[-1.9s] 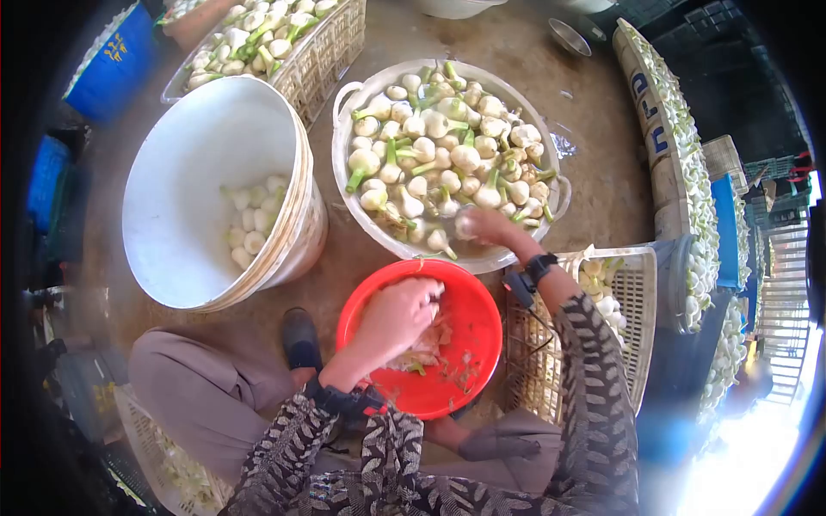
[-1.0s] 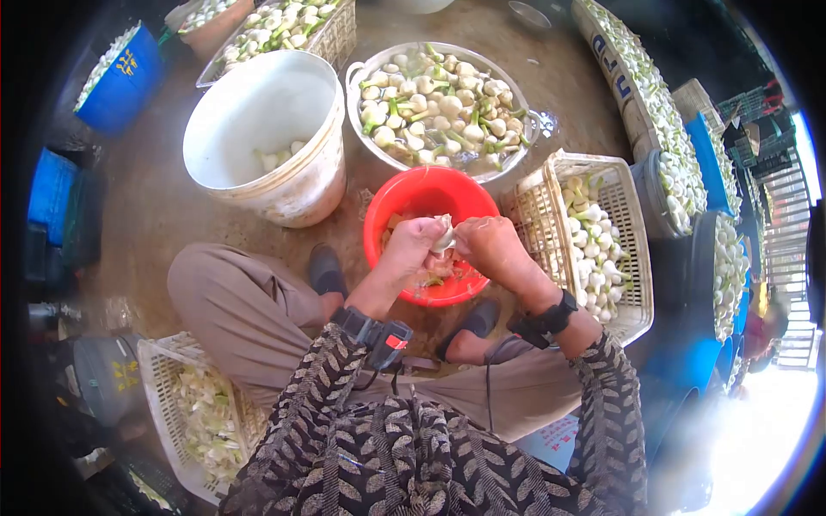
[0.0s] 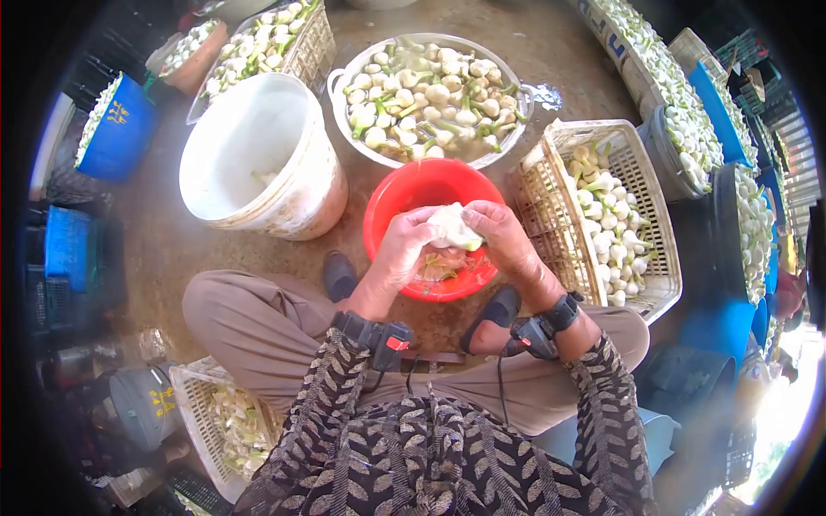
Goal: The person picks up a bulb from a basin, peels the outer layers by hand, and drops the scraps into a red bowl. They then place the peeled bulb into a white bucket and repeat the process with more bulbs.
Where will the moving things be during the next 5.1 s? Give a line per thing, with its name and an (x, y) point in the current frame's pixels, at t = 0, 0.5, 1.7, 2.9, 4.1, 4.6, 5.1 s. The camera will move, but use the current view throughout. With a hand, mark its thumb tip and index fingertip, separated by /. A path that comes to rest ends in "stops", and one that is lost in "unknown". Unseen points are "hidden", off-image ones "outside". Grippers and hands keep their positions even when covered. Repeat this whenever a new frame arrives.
white garlic bulb with green stem: (450, 224) (426, 208) hidden hidden hidden hidden hidden
white garlic bulb with green stem: hidden hidden hidden (433, 213) (446, 221) (440, 211) (430, 196)
left hand: (437, 220)/(454, 205) (408, 211)/(417, 188) (446, 229)/(441, 221) (423, 201)/(438, 200) (442, 226)/(444, 198) (441, 224)/(437, 189) (425, 202)/(427, 178)
right hand: (467, 209)/(458, 218) (449, 210)/(450, 214) (573, 142)/(570, 137) (454, 207)/(458, 212) (466, 217)/(461, 218) (465, 214)/(463, 212) (459, 237)/(456, 223)

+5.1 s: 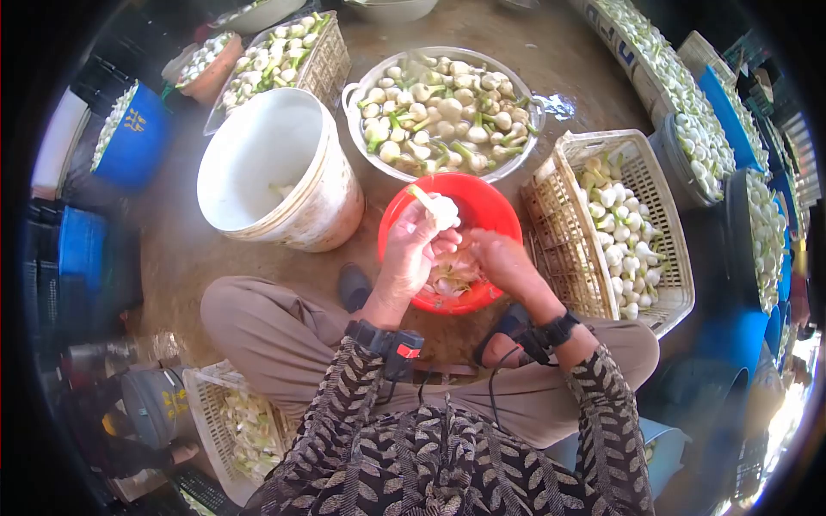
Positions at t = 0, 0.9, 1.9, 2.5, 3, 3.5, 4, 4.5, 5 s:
white garlic bulb with green stem: hidden (483, 178) (436, 209) (473, 220) (471, 227) (620, 199) stops
white garlic bulb with green stem: hidden hidden hidden hidden hidden hidden (488, 151) (459, 220) (456, 242)
left hand: (435, 217)/(437, 193) (437, 201)/(443, 190) (404, 217)/(428, 212) (451, 230)/(442, 210) (429, 204)/(436, 229) (451, 246)/(446, 228) (447, 199)/(453, 184) (452, 203)/(461, 207) (456, 233)/(461, 234)
right hand: (470, 251)/(467, 238) (475, 166)/(473, 165) (466, 232)/(466, 209) (484, 232)/(481, 229) (482, 232)/(474, 244) (565, 169)/(557, 170) (494, 149)/(496, 150) (477, 230)/(477, 230) (475, 243)/(479, 247)

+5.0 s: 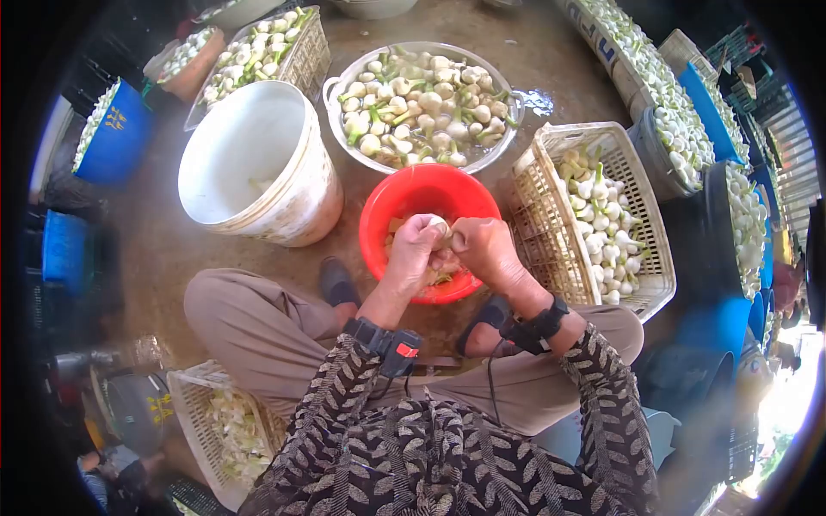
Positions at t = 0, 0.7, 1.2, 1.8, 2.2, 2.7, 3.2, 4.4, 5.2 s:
white garlic bulb with green stem: (439, 230) (445, 225) (433, 212) (418, 203) (442, 222) (444, 219) (444, 212) hidden hidden
left hand: (439, 220)/(444, 221) (445, 214)/(453, 208) (424, 212)/(429, 193) (425, 213)/(416, 183) (449, 231)/(441, 195) (455, 229)/(450, 193) (453, 220)/(441, 188) (436, 202)/(436, 189) (458, 209)/(452, 193)
right hand: (457, 230)/(462, 234) (461, 213)/(452, 217) (452, 205)/(452, 212) (457, 222)/(454, 218) (461, 217)/(463, 219) (461, 213)/(461, 222) (459, 214)/(454, 195) (466, 152)/(464, 149) (474, 204)/(475, 207)

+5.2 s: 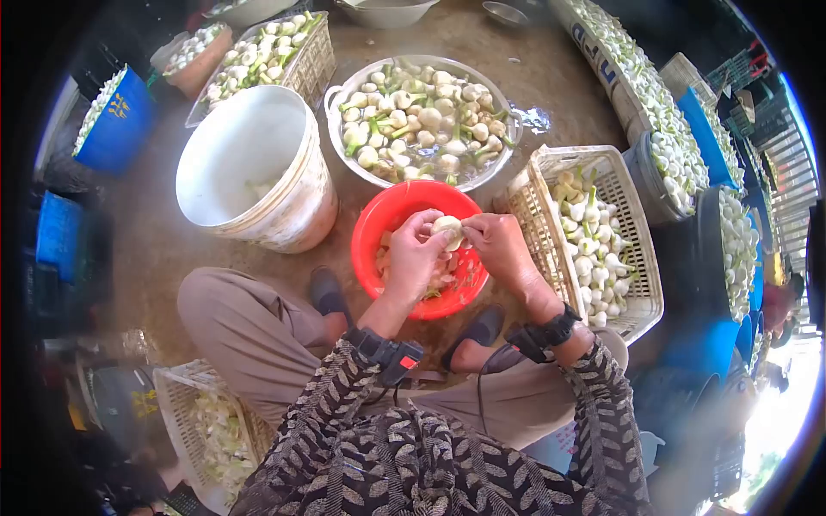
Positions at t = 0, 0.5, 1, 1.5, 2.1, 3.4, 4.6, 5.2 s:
white garlic bulb with green stem: (447, 232) (439, 237) (439, 235) (438, 231) (423, 241) hidden hidden hidden
large white garlic bulb with green stem: hidden hidden hidden hidden hidden hidden (444, 174) (438, 193)
left hand: (451, 229)/(446, 213) (442, 237)/(435, 218) (442, 235)/(433, 217) (441, 233)/(433, 214) (406, 229)/(424, 217) (432, 246)/(448, 233) (431, 231)/(435, 214) (427, 170)/(437, 179)
right hand: (467, 225)/(468, 227) (461, 233)/(460, 241) (461, 226)/(460, 232) (463, 226)/(458, 229) (471, 223)/(469, 220) (457, 229)/(458, 234) (448, 183)/(451, 182) (453, 201)/(455, 200)

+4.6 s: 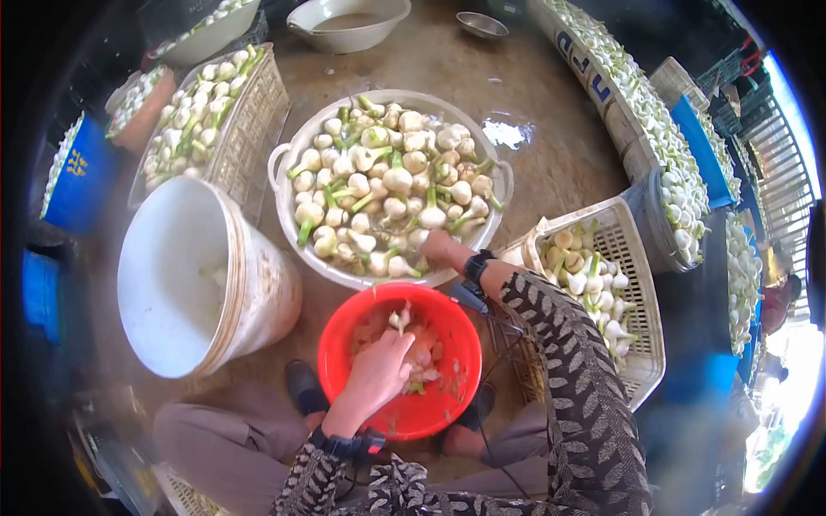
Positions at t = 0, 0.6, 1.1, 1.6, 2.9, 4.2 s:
large white garlic bulb with green stem: (421, 240) (356, 281) (352, 316) (339, 311) (387, 321) (418, 291)
left hand: (406, 361)/(409, 337) (392, 301)/(407, 302) (427, 415)/(426, 383) (378, 372)/(395, 355) (401, 424)/(385, 379) (338, 377)/(340, 373)
right hand: (426, 251)/(429, 249) (430, 343)/(432, 338) (434, 394)/(438, 392) (429, 375)/(428, 379) (425, 385)/(426, 386) (391, 329)/(392, 343)

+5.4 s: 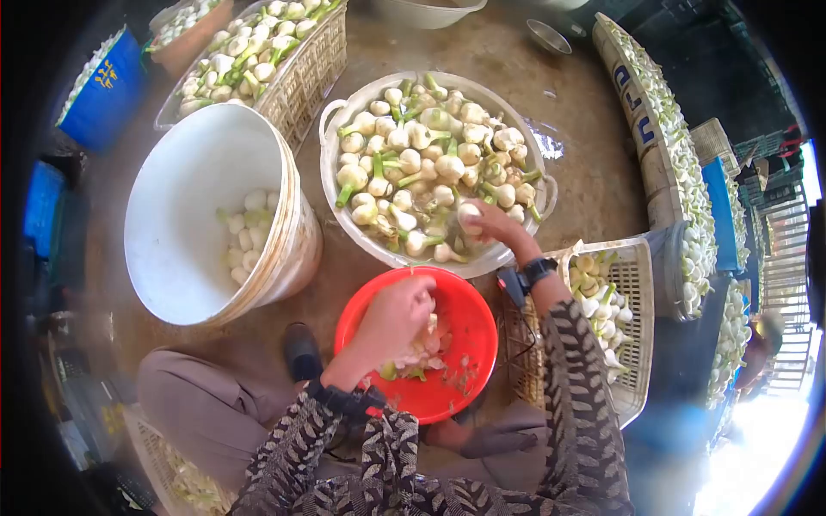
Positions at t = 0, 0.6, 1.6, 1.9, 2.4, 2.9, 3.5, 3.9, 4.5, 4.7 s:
large white garlic bulb with green stem: (471, 218) (438, 332) (405, 379) (409, 379) (423, 367) (418, 392) (228, 238) hidden hidden hidden
strip of garlic skin: hidden hidden hidden hidden hidden (476, 346) (412, 379) stops
left hand: (431, 307)/(433, 280) (428, 362)/(436, 328) (408, 409)/(429, 384) (416, 413)/(436, 389) (436, 415)/(443, 376) (430, 423)/(444, 380) (419, 337)/(418, 330) (431, 316)/(424, 311) (424, 346)/(420, 331) (430, 314)/(429, 299)
right hand: (463, 220)/(463, 208) (470, 352)/(461, 349) (446, 409)/(441, 399) (448, 413)/(448, 411) (460, 388)/(453, 385) (510, 349)/(501, 350) (481, 243)/(476, 239) (470, 240)/(468, 241) (456, 248)/(456, 240) (458, 245)/(461, 245)

